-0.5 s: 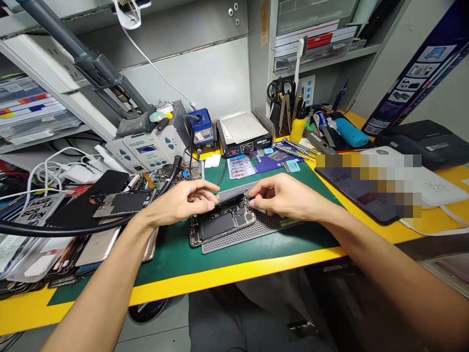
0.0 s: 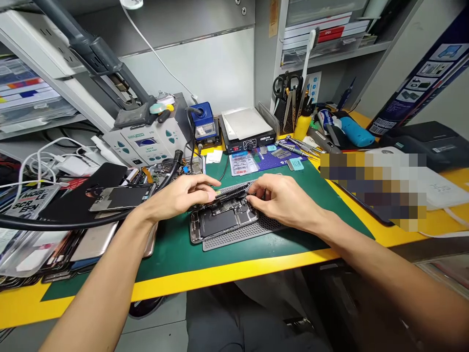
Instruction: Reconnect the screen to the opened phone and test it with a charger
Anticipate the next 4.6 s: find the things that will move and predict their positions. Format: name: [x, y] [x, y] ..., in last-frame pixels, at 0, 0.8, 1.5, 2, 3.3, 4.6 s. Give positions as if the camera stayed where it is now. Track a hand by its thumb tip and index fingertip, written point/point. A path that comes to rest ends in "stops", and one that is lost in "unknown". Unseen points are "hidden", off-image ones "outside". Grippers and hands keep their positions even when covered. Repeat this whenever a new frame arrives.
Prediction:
right hand: [252, 197]/[251, 200] [250, 197]/[250, 200] [253, 194]/[253, 197] [252, 193]/[251, 198] [251, 190]/[250, 196] [244, 190]/[247, 196]

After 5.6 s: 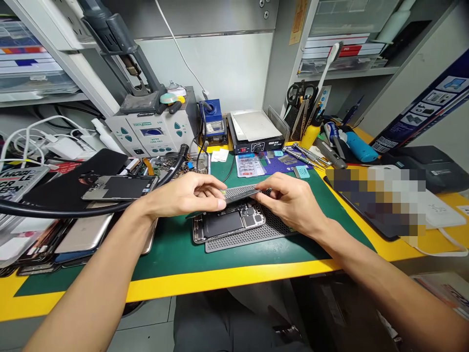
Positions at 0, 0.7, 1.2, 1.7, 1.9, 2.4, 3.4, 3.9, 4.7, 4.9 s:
black replacement phone screen: [229, 201] [234, 211] [232, 213] [233, 212] [238, 216] stops
left hand: [227, 206]/[229, 192] [226, 232]/[234, 196] [215, 229]/[228, 189] [223, 234]/[238, 181] [235, 249]/[249, 184] [229, 230]/[244, 186] [232, 225]/[241, 187] stops
right hand: [258, 194]/[256, 193] [267, 203]/[255, 201] [270, 208]/[259, 203] stops

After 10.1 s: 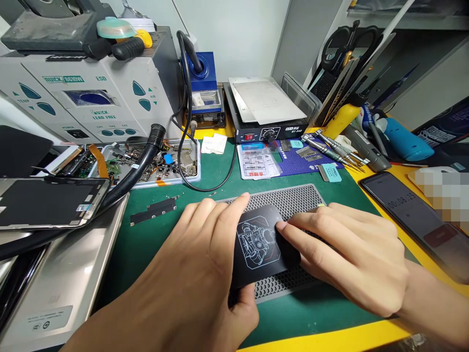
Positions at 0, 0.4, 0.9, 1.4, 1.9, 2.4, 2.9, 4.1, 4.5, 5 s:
black replacement phone screen: [246, 249] [247, 249] [237, 254] [239, 252] [241, 249] [239, 249] [233, 239] [208, 219] [191, 229] [181, 237]
left hand: [237, 269]/[249, 202] [236, 268]/[251, 202] [208, 288]/[228, 203] [201, 284]/[225, 212] [199, 282]/[226, 210] [201, 285]/[224, 213] [204, 266]/[219, 220] [169, 241]/[165, 255] [166, 240]/[136, 267] [161, 240]/[127, 268]
right hand: [300, 247]/[281, 231] [301, 246]/[281, 232] [302, 246]/[282, 231] [303, 244]/[280, 232] [300, 236]/[282, 228] [301, 234]/[282, 227] [293, 235]/[275, 223] [237, 267]/[254, 264] [216, 251]/[243, 251] [226, 257]/[234, 257]

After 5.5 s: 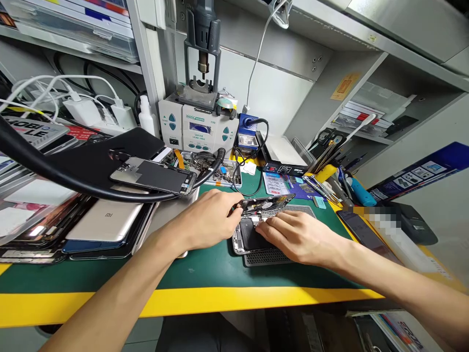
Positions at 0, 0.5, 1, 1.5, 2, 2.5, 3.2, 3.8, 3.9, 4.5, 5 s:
right hand: [268, 233]/[262, 231] [272, 231]/[269, 227] [261, 255]/[253, 228] [275, 225]/[268, 226] [268, 219]/[271, 223] [263, 220]/[276, 222] [265, 221]/[274, 224] [266, 221]/[277, 227] [266, 221]/[276, 228] [268, 222]/[276, 231] [269, 219]/[274, 223]

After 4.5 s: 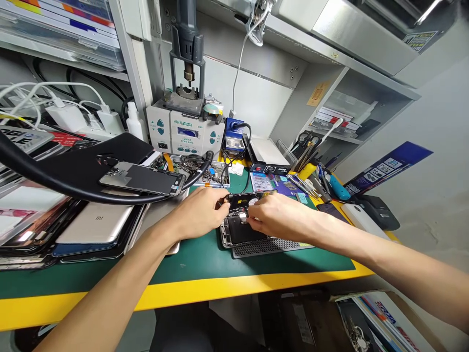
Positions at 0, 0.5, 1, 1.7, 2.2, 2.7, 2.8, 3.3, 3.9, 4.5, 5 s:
right hand: [253, 217]/[261, 224] [254, 214]/[260, 217] [253, 216]/[255, 219] [257, 219]/[263, 226] [251, 215]/[254, 219] [250, 216]/[254, 219] [251, 215]/[256, 220] [255, 217]/[258, 223] [255, 221]/[253, 224] stops

